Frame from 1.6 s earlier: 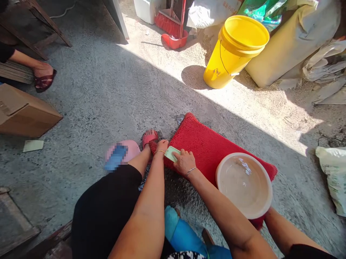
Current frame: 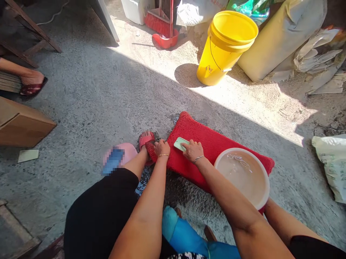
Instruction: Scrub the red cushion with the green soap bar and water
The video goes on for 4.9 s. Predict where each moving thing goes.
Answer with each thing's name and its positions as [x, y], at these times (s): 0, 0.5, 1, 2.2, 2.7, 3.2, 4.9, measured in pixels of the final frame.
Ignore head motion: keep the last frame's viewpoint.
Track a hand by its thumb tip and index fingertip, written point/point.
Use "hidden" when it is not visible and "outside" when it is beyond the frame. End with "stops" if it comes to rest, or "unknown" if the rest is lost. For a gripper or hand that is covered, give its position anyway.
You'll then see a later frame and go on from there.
light green scrub brush: [182, 145] [261, 159] [273, 177] [206, 138] [230, 160] [236, 180] [271, 211]
pale pink plastic basin: [242, 180] [243, 181] [246, 182] [189, 142] stops
left hand: [166, 143]/[166, 142] [210, 162]/[208, 164] [212, 161]/[214, 165] [167, 128]/[166, 127] [189, 163]/[187, 155] [192, 153]/[187, 147] unknown
right hand: [185, 152]/[183, 145] [254, 164]/[258, 159] [270, 177]/[271, 177] [203, 147]/[210, 139] [227, 167]/[230, 158] [240, 189]/[236, 178] [270, 215]/[265, 209]

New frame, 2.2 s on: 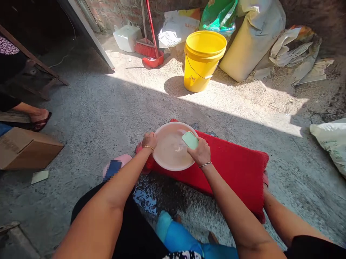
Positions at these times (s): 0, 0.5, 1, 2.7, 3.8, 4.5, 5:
light green scrub brush: [190, 140] [216, 158] [229, 178] [267, 206] [262, 205] [232, 173] [218, 162]
left hand: [155, 136]/[155, 135] [171, 164]/[171, 158] [173, 155]/[170, 150] unknown
right hand: [189, 149]/[195, 141] [214, 166]/[216, 156] [233, 186]/[229, 176] [265, 211]/[262, 204] [269, 214]/[258, 200] [238, 183]/[232, 171] [223, 170]/[220, 159]

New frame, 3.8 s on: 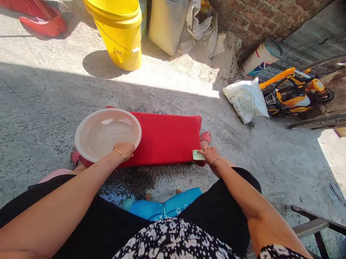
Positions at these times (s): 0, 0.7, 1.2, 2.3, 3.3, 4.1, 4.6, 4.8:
light green scrub brush: [200, 155] [177, 141] [164, 137] [163, 129] [157, 114] [144, 122] [206, 121] [175, 112]
left hand: [132, 155]/[129, 152] [132, 154]/[130, 154] [122, 151]/[118, 135] stops
right hand: [203, 158]/[197, 153] [182, 147]/[177, 140] [169, 142]/[165, 134] [167, 134]/[163, 127] [162, 120]/[158, 114] [149, 127]/[145, 122] [204, 125]/[204, 121] [175, 116]/[176, 113]

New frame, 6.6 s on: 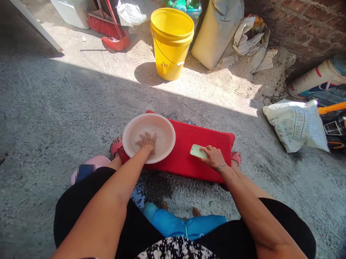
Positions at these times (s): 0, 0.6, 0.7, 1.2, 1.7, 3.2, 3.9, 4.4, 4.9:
light green scrub brush: [198, 152] [177, 150] [186, 151] [200, 165] [190, 175] [221, 169] [213, 181] [166, 177] [171, 176]
right hand: [202, 158]/[201, 149] [180, 156]/[177, 145] [189, 157]/[186, 147] [204, 173]/[201, 162] [195, 182]/[190, 172] [225, 176]/[223, 169] [220, 188]/[217, 180] [172, 184]/[170, 179] [174, 180]/[173, 179]

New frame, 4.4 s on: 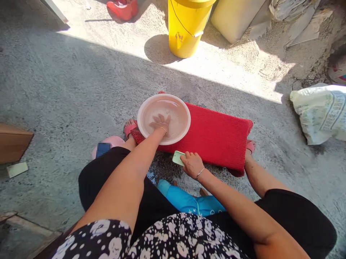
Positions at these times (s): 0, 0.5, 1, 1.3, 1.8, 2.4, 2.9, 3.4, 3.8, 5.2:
light green scrub brush: [179, 158] [183, 158] [175, 150] [217, 157] [246, 163] [254, 168] [252, 159] [250, 146] [236, 136] [195, 136]
left hand: [169, 137]/[170, 116] [169, 136]/[170, 116] [169, 136]/[170, 116] [168, 136]/[169, 116] [168, 135]/[168, 115] [171, 134]/[168, 115] [169, 133]/[168, 114] [166, 133]/[167, 115] [167, 136]/[168, 116] [179, 140]/[177, 138]
right hand: [185, 165]/[183, 160] [187, 162]/[185, 161] [178, 158]/[178, 150] [221, 165]/[217, 156] [253, 169]/[248, 163] [257, 167]/[254, 169] [256, 164]/[254, 162] [255, 154]/[252, 149] [241, 141]/[240, 137] [198, 143]/[192, 137]

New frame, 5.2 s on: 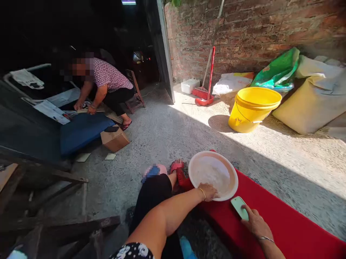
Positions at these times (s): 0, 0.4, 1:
left hand: [220, 199]/[218, 196] [213, 202]/[218, 201] [207, 199]/[210, 197]

